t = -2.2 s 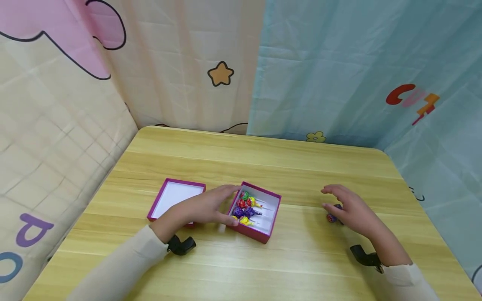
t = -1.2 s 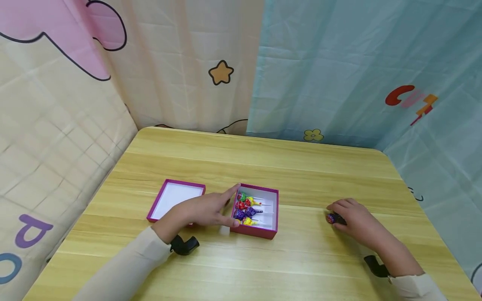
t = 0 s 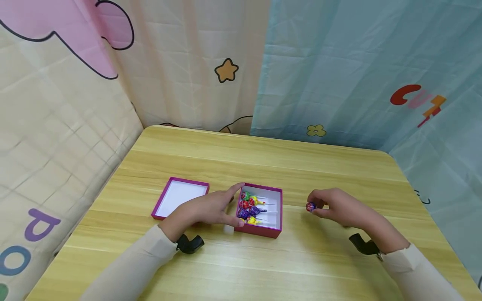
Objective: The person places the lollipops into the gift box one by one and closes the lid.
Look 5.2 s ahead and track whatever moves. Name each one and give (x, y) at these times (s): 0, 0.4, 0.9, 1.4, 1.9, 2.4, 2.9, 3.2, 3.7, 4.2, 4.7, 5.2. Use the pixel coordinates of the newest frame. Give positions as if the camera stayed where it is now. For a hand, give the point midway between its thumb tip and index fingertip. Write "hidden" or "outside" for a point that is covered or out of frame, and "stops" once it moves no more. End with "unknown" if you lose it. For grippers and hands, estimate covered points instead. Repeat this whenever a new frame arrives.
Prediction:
purple lollipop: (311, 207) (293, 206) (273, 201) (251, 208) (246, 216) hidden hidden hidden hidden hidden hidden hidden
purple lollipop: (343, 210) (343, 210) (343, 210) (343, 210) (343, 210) (343, 210) (343, 210) (343, 208) (340, 203) (321, 191) (291, 187) (263, 194)
right hand: (309, 212) (291, 210) (271, 204) (251, 210) (245, 219) (277, 199) (327, 201) (339, 208) (337, 206) (319, 194) (288, 191) (259, 197)

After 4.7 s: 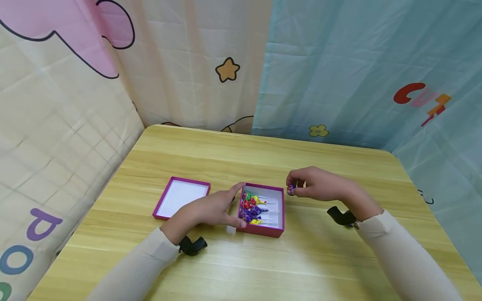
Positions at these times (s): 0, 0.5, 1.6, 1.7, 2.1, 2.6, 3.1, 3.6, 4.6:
purple lollipop: (291, 190) (262, 197) hidden hidden hidden hidden hidden hidden hidden
purple lollipop: (352, 222) (352, 222) (352, 222) (352, 222) (352, 222) (350, 221) (336, 213) (298, 197) (249, 198)
right hand: (288, 193) (259, 199) (264, 202) (273, 200) (312, 206) (346, 224) (334, 217) (295, 201) (249, 200)

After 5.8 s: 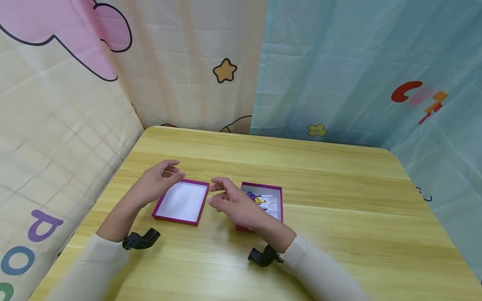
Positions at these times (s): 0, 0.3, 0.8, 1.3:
pink gift box lid: (182, 202) (182, 202) (181, 200) (196, 168)

